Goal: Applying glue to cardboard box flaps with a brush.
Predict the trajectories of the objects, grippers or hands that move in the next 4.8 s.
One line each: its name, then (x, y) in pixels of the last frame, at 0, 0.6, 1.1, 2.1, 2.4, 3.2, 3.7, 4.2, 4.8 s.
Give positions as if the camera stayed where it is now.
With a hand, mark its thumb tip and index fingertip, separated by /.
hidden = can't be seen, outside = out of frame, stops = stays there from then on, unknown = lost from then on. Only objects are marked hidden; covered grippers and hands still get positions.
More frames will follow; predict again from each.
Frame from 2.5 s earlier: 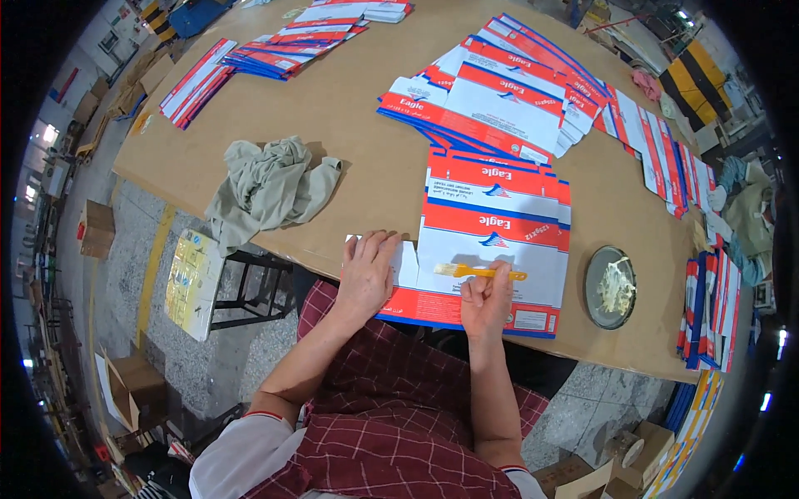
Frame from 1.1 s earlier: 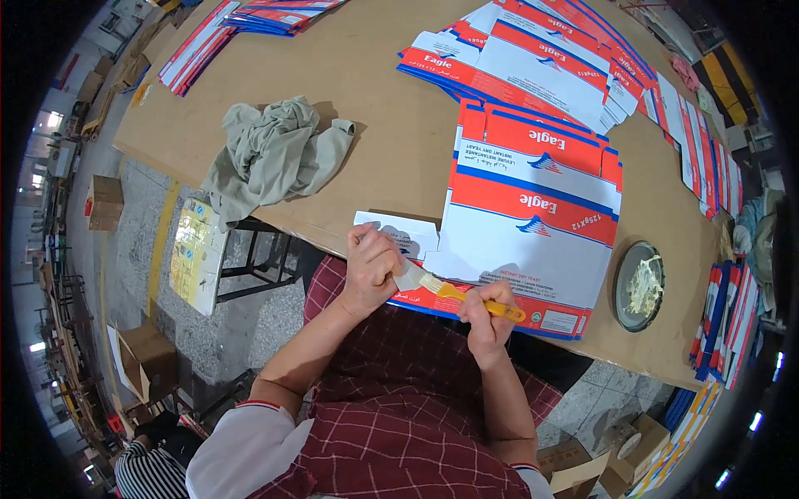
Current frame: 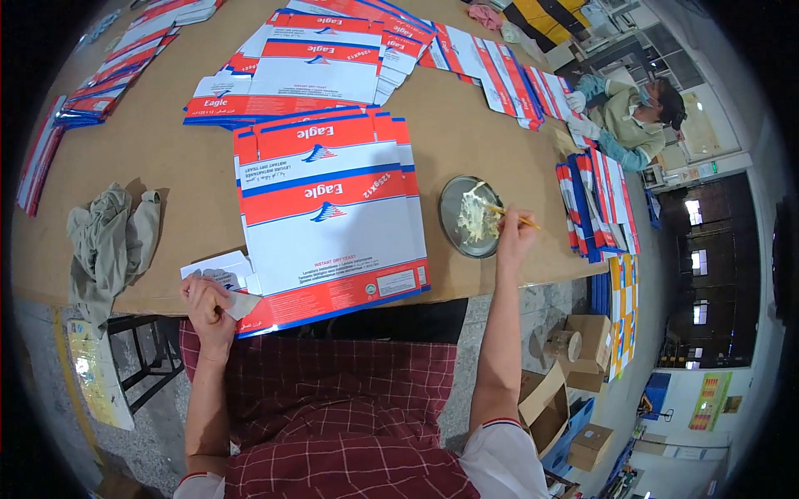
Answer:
yellow glue brush: (512, 216) (493, 207) (511, 237) (301, 285) (302, 286) (279, 277) (299, 287) (293, 275) (301, 267)
right hand: (512, 205)/(510, 217) (493, 202)/(492, 212) (507, 227)/(507, 239) (291, 277)/(305, 289) (287, 278)/(303, 288) (264, 271)/(279, 278) (285, 277)/(299, 286) (291, 260)/(301, 275) (312, 246)/(306, 267)

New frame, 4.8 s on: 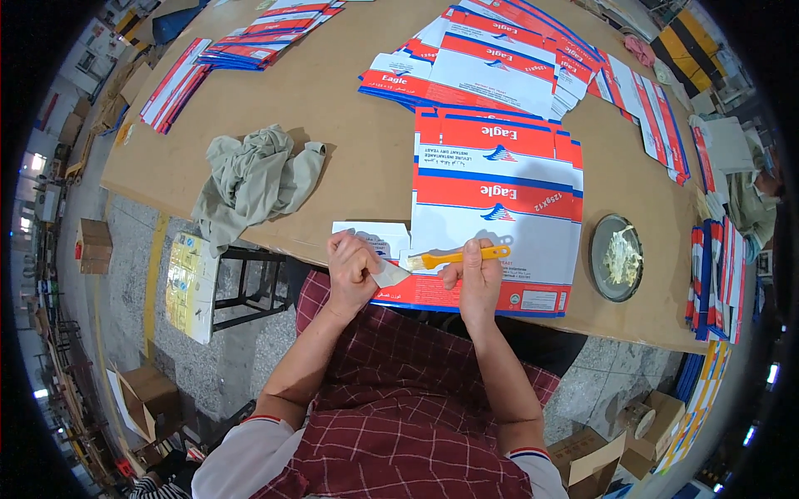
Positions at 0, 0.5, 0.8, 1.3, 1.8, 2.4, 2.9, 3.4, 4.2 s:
yellow glue brush: (457, 257) (454, 254) (493, 249) (492, 213) (487, 221) (490, 224) (495, 233) (490, 235) (481, 238)
flat Eagle carton: (492, 216) (490, 212) (488, 218) (494, 195) (490, 200) (490, 200) hidden hidden hidden
flat Eagle carton: (493, 70) (493, 70) (493, 70) (493, 70) (488, 71) (446, 9) (493, 203) stops
left hand: (377, 262)/(367, 269) (374, 258)/(367, 265) (387, 278)/(388, 256) (386, 278)/(399, 249) (414, 120)/(412, 81) (367, 68)/(370, 55) (402, 275)/(399, 264) (384, 242)/(392, 220) (390, 237)/(403, 199)
right hand: (474, 241)/(461, 258) (464, 238)/(457, 257) (519, 237)/(501, 242) (521, 205)/(505, 208) (514, 211)/(499, 215) (520, 210)/(504, 218) (520, 223)/(506, 230) (511, 227)/(500, 231) (508, 232)/(491, 238)

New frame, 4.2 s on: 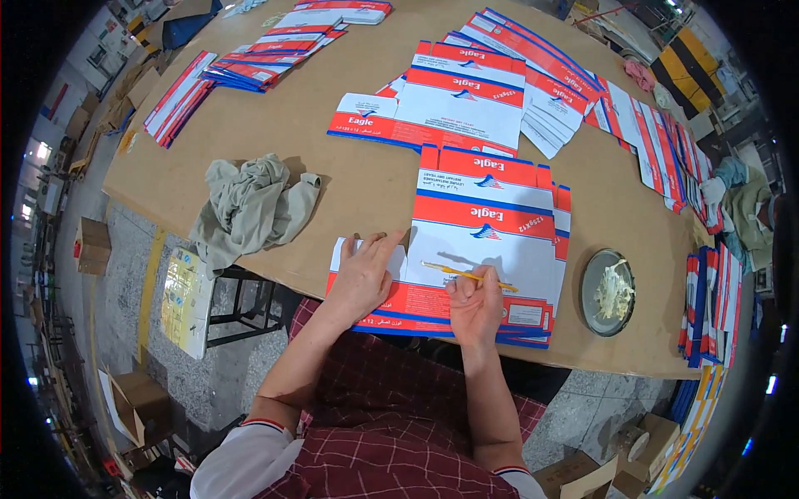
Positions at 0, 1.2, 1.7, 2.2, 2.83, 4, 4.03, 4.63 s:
yellow glue brush: (469, 276) (444, 291) (438, 294) (441, 292) (460, 281) (458, 277) (456, 276) (458, 270)
left hand: (381, 271)/(395, 235) (359, 271)/(366, 265) stops
right hand: (496, 270)/(480, 276) (447, 282)/(451, 293) (430, 287)/(440, 298) (436, 282)/(440, 297) (472, 276)/(461, 278) (472, 268)/(457, 273) (468, 268)/(454, 274) (475, 257)/(460, 269)

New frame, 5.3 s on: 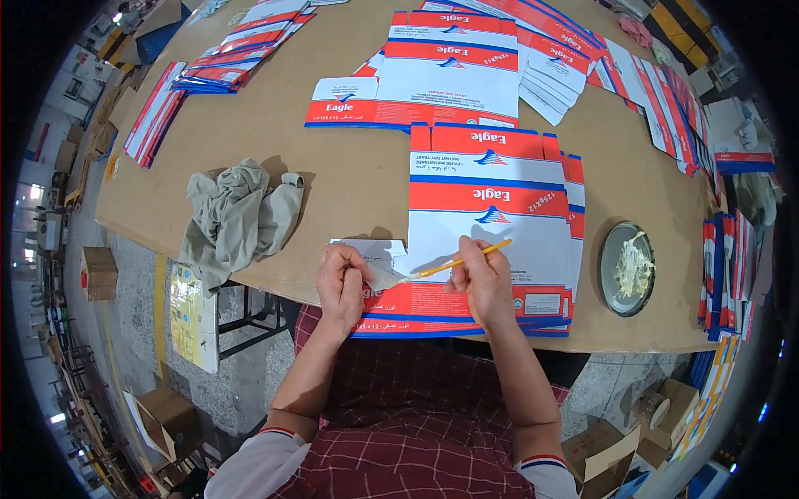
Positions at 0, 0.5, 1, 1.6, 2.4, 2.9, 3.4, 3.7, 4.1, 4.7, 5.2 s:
yellow glue brush: (459, 261) (487, 261) (493, 250) (518, 331) (483, 268) (479, 276) (474, 271) (498, 260) (495, 256) (480, 274) (449, 291)
flat Eagle carton: (448, 71) (448, 71) (448, 69) (430, 62) (483, 231) stops
left hand: (352, 270)/(359, 268) (366, 276)/(371, 259) (362, 129)/(351, 90) (334, 143)/(347, 106) (383, 259)/(390, 237) (383, 269)/(389, 256) (377, 264)/(382, 251) (408, 252)/(410, 238) (406, 257)/(403, 250) (369, 264)/(379, 253) (346, 269)/(354, 273)
right hand: (464, 240)/(457, 263) (504, 236)/(500, 261) (511, 232)/(502, 249) (542, 292)/(529, 315) (503, 250)/(493, 265) (503, 256)/(495, 272) (497, 253)/(488, 270) (515, 250)/(508, 263) (516, 244)/(512, 261) (503, 257)/(491, 272) (457, 278)/(456, 290)

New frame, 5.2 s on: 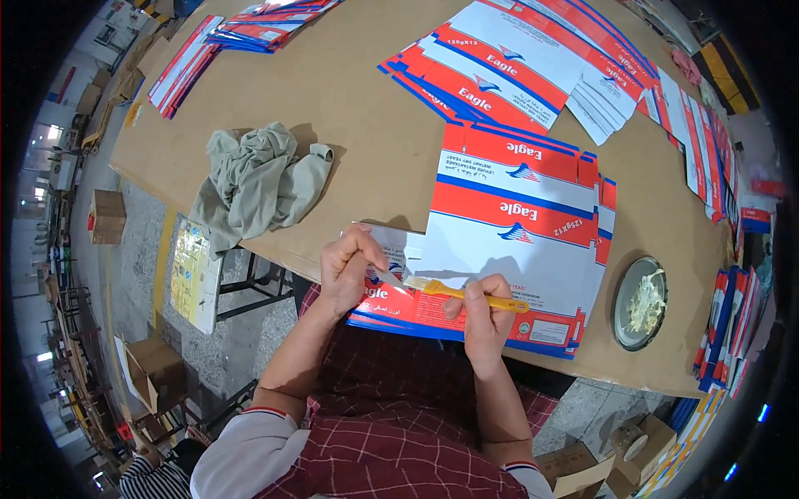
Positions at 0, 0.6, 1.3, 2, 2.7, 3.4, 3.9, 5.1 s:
yellow glue brush: (467, 294) (474, 296) (670, 299) (657, 328) (498, 297) (451, 316) (453, 319) (658, 325)
left hand: (364, 254)/(372, 259) (373, 255)/(376, 252) (358, 234)/(361, 230) (360, 235)/(363, 231) (371, 246)/(375, 245) (363, 251)/(368, 251) (357, 251)/(358, 253) (358, 240)/(361, 243)
right hand: (478, 283)/(474, 294) (473, 282)/(472, 300) (674, 293)/(668, 300) (663, 317)/(657, 326) (518, 280)/(504, 294) (444, 303)/(445, 318) (450, 312)/(452, 321) (663, 314)/(656, 323)

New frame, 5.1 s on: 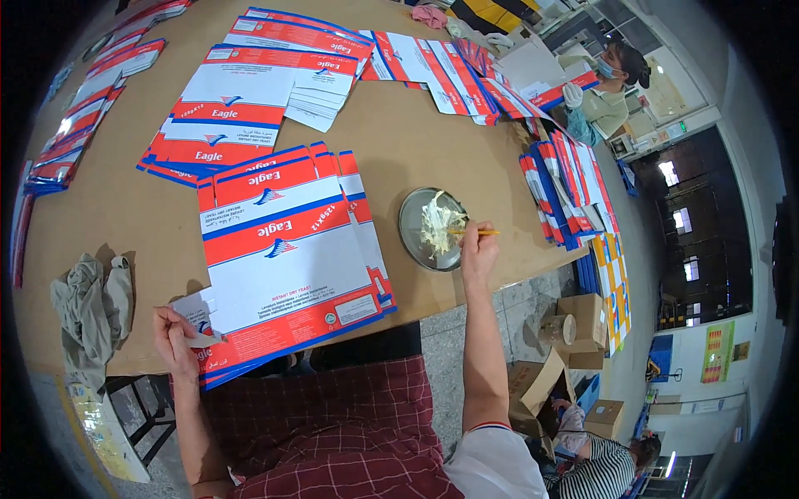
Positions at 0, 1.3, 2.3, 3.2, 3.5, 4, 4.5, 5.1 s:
yellow glue brush: (473, 232) (259, 328) (264, 328) (276, 328) (272, 338) (273, 336) (268, 332) (262, 340)
left hand: (174, 321)/(178, 322) (182, 325)/(185, 325) (194, 334)/(196, 333) (182, 340)/(184, 340) (183, 336)/(183, 344) (181, 334)/(182, 343) (181, 340)/(185, 340) (182, 341)/(184, 337)
right hand: (471, 221)/(471, 232) (250, 317)/(262, 329) (255, 316)/(270, 330) (280, 327)/(279, 326) (268, 343)/(269, 341) (275, 338)/(272, 336) (265, 336)/(266, 332) (260, 348)/(258, 342)

